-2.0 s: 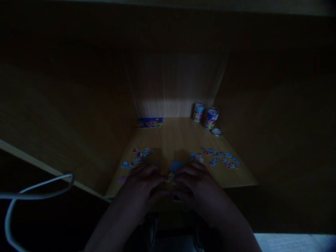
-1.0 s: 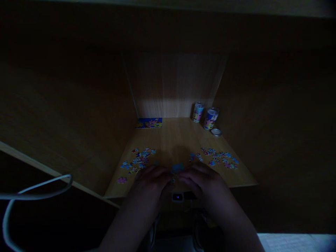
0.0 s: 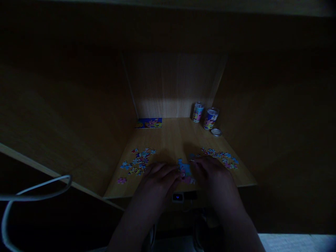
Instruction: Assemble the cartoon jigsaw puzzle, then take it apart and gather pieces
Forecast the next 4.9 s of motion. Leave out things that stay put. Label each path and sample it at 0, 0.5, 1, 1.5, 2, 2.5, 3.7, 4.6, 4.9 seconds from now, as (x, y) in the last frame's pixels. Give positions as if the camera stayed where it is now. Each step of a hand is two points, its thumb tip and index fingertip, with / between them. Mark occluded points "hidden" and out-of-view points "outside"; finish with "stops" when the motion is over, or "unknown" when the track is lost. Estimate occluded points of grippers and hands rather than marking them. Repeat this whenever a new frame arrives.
colorful cartoon jigsaw puzzle pieces: (185, 171) (185, 170) (179, 164) (179, 166) (181, 166) (179, 163) (179, 166) (180, 168) (179, 169)
left hand: (177, 180)/(183, 176) (172, 176)/(177, 172) (173, 176)/(178, 170) (173, 179)/(178, 177) (176, 181)/(181, 177) (176, 178)/(180, 173) (178, 181)/(183, 176) (177, 184)/(179, 180) (178, 195)/(180, 187)
right hand: (197, 165)/(191, 165) (226, 171)/(219, 168) (184, 170)/(179, 167) (184, 172)/(179, 161) (187, 171)/(182, 163) (186, 171)/(183, 161) (185, 171)/(182, 168) (186, 169)/(181, 167) (189, 170)/(182, 165)

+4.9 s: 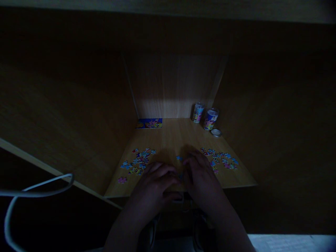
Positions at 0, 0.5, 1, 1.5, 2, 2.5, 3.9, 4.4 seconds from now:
colorful cartoon jigsaw puzzle pieces: (179, 169) (173, 172) (172, 172) (172, 173) (173, 174) (173, 175) (182, 172) (179, 173)
left hand: (178, 195)/(180, 186) (159, 164)/(160, 165) (156, 161)/(159, 159) (167, 176)/(171, 174) (167, 176)/(169, 176) (168, 176)/(168, 179) (181, 191)/(182, 187) (179, 188)/(180, 189)
right hand: (189, 170)/(183, 165) (188, 170)/(183, 166) (189, 172)/(179, 174) (188, 172)/(177, 167) (177, 178)/(178, 173) (179, 177)/(180, 177) (195, 188)/(190, 189) (215, 169)/(207, 170)

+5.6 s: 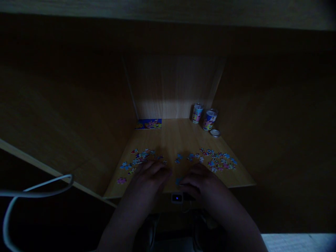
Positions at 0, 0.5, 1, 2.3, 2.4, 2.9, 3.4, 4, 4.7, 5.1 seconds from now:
colorful cartoon jigsaw puzzle pieces: (179, 178) (179, 177) (179, 176) (179, 164) (179, 164) (177, 163) (176, 162) (174, 157) (182, 151) (180, 148)
left hand: (166, 178)/(173, 176) (178, 184)/(178, 183) (177, 178)/(177, 182) (165, 166)/(172, 159) (164, 166)/(172, 158) (146, 172)/(141, 154) (169, 170)/(154, 151) (168, 154)/(157, 141) (178, 160)/(168, 143) (183, 158)/(175, 142)
right hand: (181, 189)/(180, 190) (182, 182)/(180, 184) (183, 179)/(180, 180) (204, 180)/(187, 167) (204, 176)/(188, 165) (194, 169)/(199, 154) (196, 161)/(213, 151) (181, 156)/(190, 143) (197, 151)/(212, 142) (185, 147)/(191, 137)

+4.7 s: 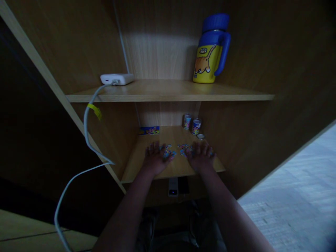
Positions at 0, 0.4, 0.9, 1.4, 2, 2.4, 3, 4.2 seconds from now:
left hand: (173, 156)/(165, 145) (177, 156)/(171, 144) (171, 149)/(166, 141) (165, 151)/(171, 144) (167, 152)/(173, 147) (173, 153)/(176, 152) (171, 149)/(165, 142) (167, 148)/(169, 146)
right hand: (187, 150)/(198, 144) (178, 148)/(183, 140) (175, 145)/(177, 137) (189, 144)/(185, 140) (181, 149)/(175, 145) unknown

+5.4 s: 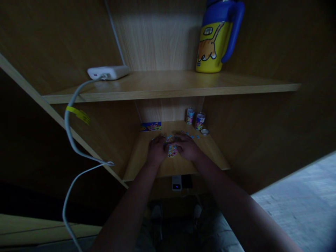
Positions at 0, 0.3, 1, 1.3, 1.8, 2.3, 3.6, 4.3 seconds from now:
colorful cartoon jigsaw puzzle pieces: (172, 147) (171, 145) (172, 144) (172, 145) (174, 144) (170, 144) (173, 146) (174, 140)
left hand: (167, 145)/(167, 139) (166, 144)/(165, 139) (169, 143)/(161, 136) (169, 143)/(164, 136) (171, 143)/(164, 136) (151, 136)/(154, 135) (167, 142)/(164, 136) (167, 140)/(165, 135)
right hand: (177, 147)/(171, 144) (178, 145)/(173, 141) (176, 141)/(179, 133) (180, 138)/(187, 132) (179, 139)/(187, 132) (182, 136)/(184, 130) (173, 141)/(172, 133) (164, 154)/(169, 141)

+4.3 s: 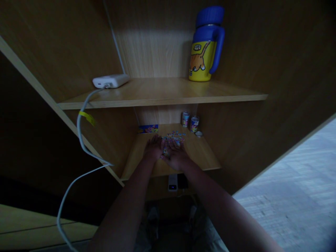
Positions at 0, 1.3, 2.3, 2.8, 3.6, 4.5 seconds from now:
left hand: (163, 141)/(162, 137) (171, 151)/(162, 145) (163, 142)/(161, 141) unknown
right hand: (161, 155)/(165, 143) (174, 136)/(178, 131) (168, 147)/(165, 141) (160, 157)/(157, 151) (175, 135)/(181, 131) (171, 134)/(171, 131)

